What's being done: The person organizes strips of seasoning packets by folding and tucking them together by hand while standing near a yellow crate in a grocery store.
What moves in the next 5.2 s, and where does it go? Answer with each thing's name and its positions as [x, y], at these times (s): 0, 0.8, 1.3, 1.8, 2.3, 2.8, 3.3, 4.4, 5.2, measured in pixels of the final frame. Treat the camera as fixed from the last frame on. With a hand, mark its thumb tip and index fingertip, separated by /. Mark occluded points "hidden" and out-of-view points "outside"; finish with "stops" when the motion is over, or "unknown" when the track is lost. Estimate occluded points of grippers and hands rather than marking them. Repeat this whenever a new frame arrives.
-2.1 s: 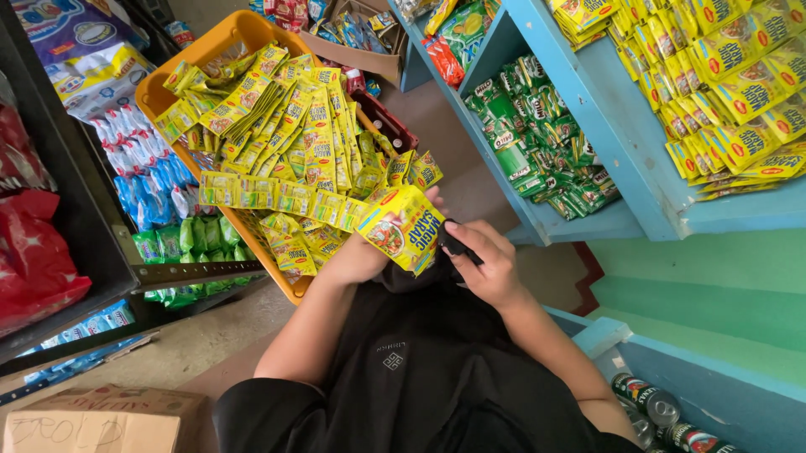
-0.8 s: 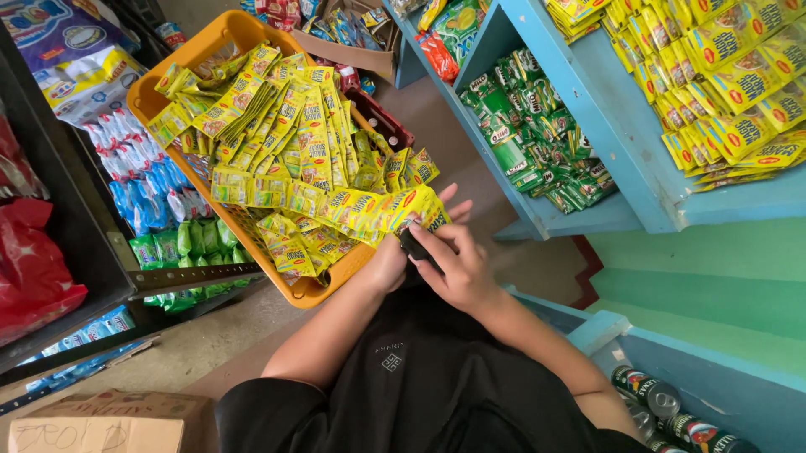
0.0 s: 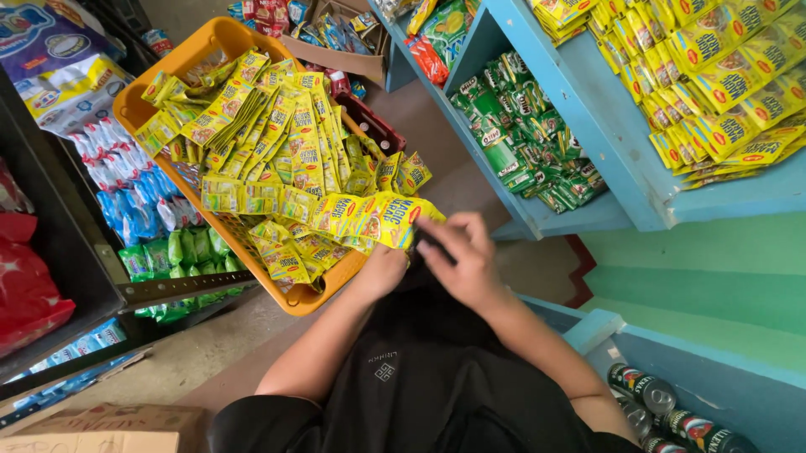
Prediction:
strip of yellow seasoning packets: [371, 216] [382, 203] [392, 204] [399, 206] [393, 198] [390, 200] [394, 199] [409, 200] [401, 206]
black cloth: [426, 249] [422, 236] [453, 225] [460, 227] [430, 233] [425, 238] [443, 237] [453, 243] [431, 239]
left hand: [416, 247]/[423, 226] [369, 221]/[434, 226] [411, 238]/[427, 244] [408, 216]/[403, 247] [409, 220]/[414, 245] [401, 232]/[421, 205] [351, 224]/[408, 188] [413, 228]/[414, 187] [392, 217]/[413, 239]
right hand: [421, 245]/[420, 222] [421, 241]/[420, 212] [450, 208]/[455, 182] [462, 207]/[473, 182] [427, 228]/[428, 201] [419, 230]/[420, 205] [445, 201]/[449, 177] [455, 218]/[459, 204] [421, 233]/[423, 217]

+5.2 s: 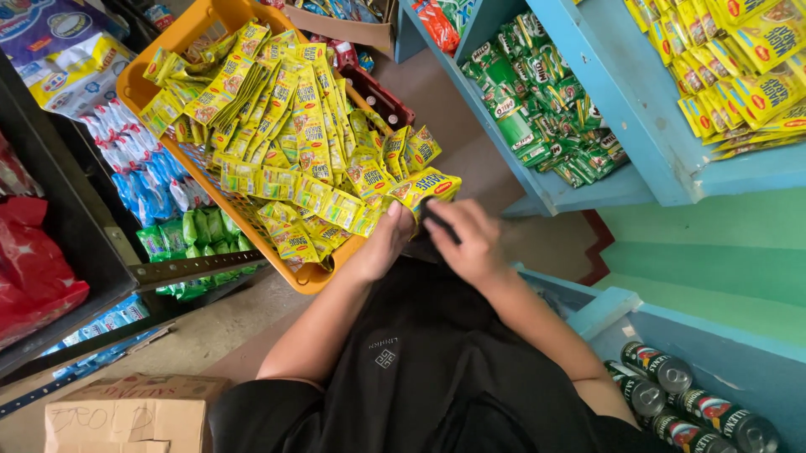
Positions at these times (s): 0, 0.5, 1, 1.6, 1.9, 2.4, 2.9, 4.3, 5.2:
black cloth: [436, 226] [433, 231] [438, 229] [416, 239] [422, 232] [416, 235] [443, 220] [469, 227] [440, 221]
left hand: [396, 204]/[418, 227] [398, 209]/[402, 240] [394, 216]/[409, 239] [408, 215]/[417, 195] [409, 219]/[412, 193] [408, 226]/[415, 192] [417, 234]/[423, 198] [409, 235]/[428, 200] [420, 227]/[441, 221]
right hand: [426, 220]/[428, 204] [427, 224]/[427, 205] [436, 212]/[436, 190] [418, 237]/[411, 216] [423, 228]/[417, 208] [421, 234]/[415, 214] [437, 214]/[437, 188] [488, 196]/[503, 175] [447, 242]/[436, 206]

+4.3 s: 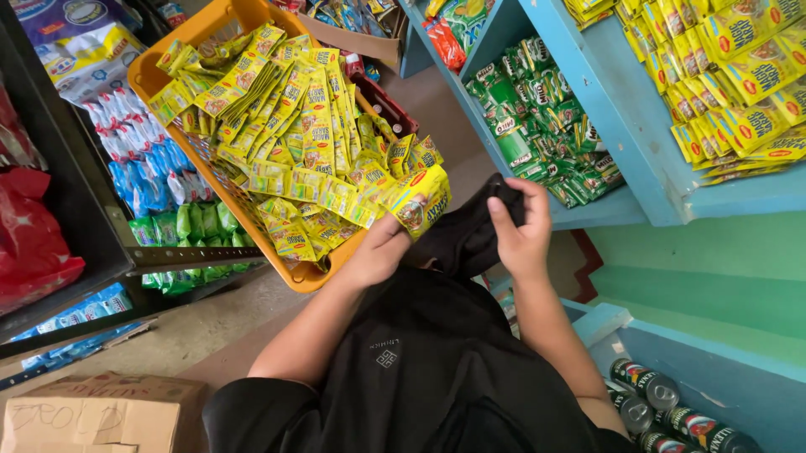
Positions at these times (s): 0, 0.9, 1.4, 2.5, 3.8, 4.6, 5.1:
strip of yellow seasoning packets: [409, 198] [410, 202] [423, 223] [331, 191] [404, 213] [413, 187] [409, 192]
black cloth: [469, 230] [443, 221] [493, 220] [397, 226] [492, 217] [467, 209] [470, 210]
left hand: [408, 235]/[429, 202] [420, 228]/[441, 223] [420, 240]/[439, 235] [403, 186]/[426, 168] [434, 246]/[449, 236] [396, 195]/[441, 171] [413, 217]/[436, 191]
right hand: [489, 201]/[505, 181] [449, 242]/[440, 206] [583, 165]/[537, 179] [410, 299]/[403, 215] [472, 234]/[516, 210] [437, 236]/[462, 207] [447, 220]/[468, 174]

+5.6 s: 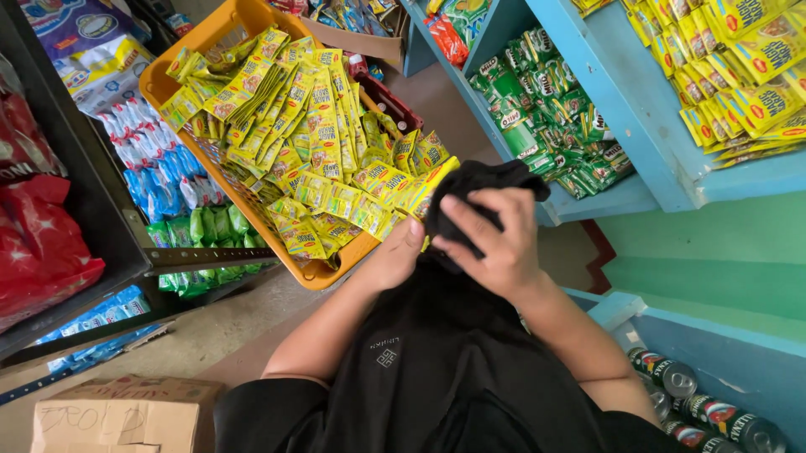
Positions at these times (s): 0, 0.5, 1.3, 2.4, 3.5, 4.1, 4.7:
strip of yellow seasoning packets: [409, 193] [398, 175] [403, 179] [407, 182] [412, 181] [403, 170] [402, 178]
black cloth: [476, 201] [467, 203] [466, 206] [463, 208] [464, 203] [454, 213] [463, 207]
left hand: [410, 232]/[435, 216] [366, 192]/[406, 155] [371, 193]/[418, 160] [435, 238]/[436, 195] [399, 223]/[426, 180] [372, 205]/[403, 155] [389, 218]/[402, 166]
right hand: [436, 242]/[445, 200] [429, 228]/[433, 194] [433, 235]/[434, 202] [432, 226]/[441, 189] [445, 209]/[458, 173] [423, 241]/[425, 208] [434, 230]/[443, 193]

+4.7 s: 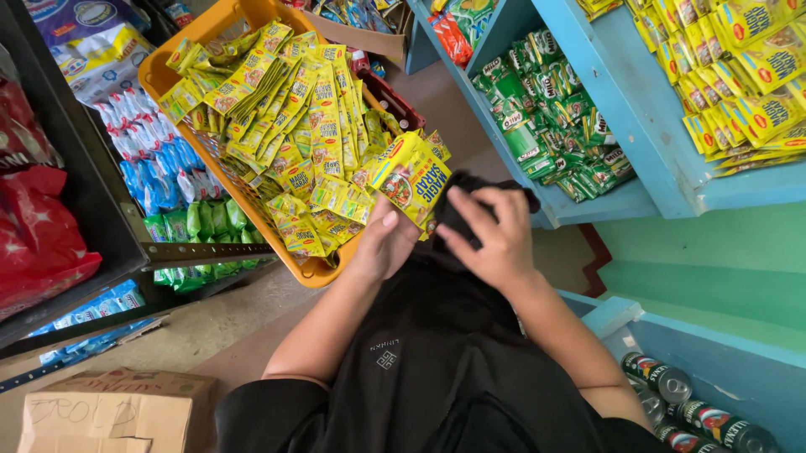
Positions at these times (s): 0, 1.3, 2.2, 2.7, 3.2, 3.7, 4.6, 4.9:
strip of yellow seasoning packets: [408, 176] [410, 174] [428, 182] [428, 191] [415, 191] [392, 190] [402, 187] [409, 186]
black cloth: [469, 208] [465, 213] [474, 209] [483, 205] [486, 218] [488, 218] [452, 215] [453, 214]
left hand: [394, 217]/[408, 164] [400, 221]/[410, 161] [431, 239]/[437, 186] [423, 241]/[438, 205] [381, 219]/[422, 182] [389, 202]/[399, 166] [417, 194]/[427, 193] [416, 193]/[426, 194]
right hand: [439, 230]/[449, 192] [433, 234]/[442, 200] [438, 237]/[448, 199] [432, 245]/[437, 209] [481, 200]/[501, 167] [481, 198]/[502, 166] [433, 226]/[443, 188] [425, 238]/[430, 203]

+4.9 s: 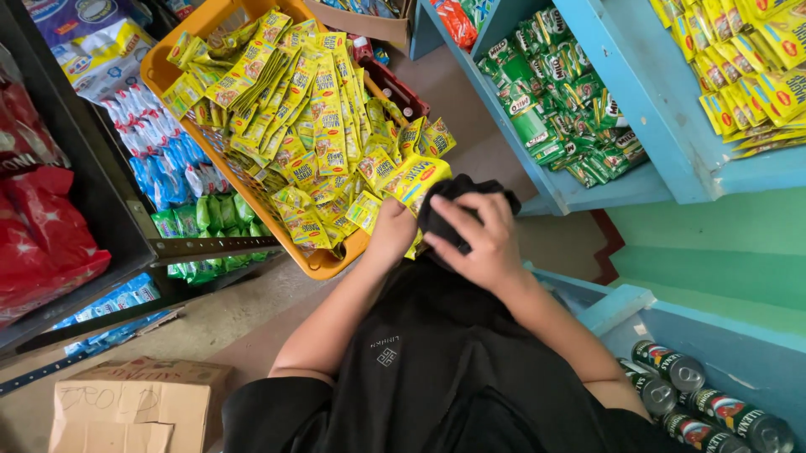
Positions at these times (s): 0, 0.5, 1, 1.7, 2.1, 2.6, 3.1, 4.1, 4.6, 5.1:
black cloth: [456, 211] [468, 205] [466, 208] [474, 202] [475, 202] [455, 209] [458, 205] [464, 201] [460, 206] [453, 207]
left hand: [418, 190]/[428, 190] [399, 173]/[435, 159] [391, 171]/[436, 160] [386, 167]/[439, 164] [393, 179]/[429, 157] [426, 201]/[434, 202] [416, 188]/[438, 175] [401, 178]/[430, 167] [368, 186]/[415, 156] [376, 189]/[418, 153]
right hand: [428, 236]/[432, 201] [449, 211]/[456, 178] [435, 232]/[438, 199] [445, 220]/[454, 184] [449, 218]/[457, 180] [425, 239]/[426, 203] [431, 226]/[435, 190] [442, 210]/[452, 176] [432, 230]/[440, 194] [422, 238]/[425, 204]

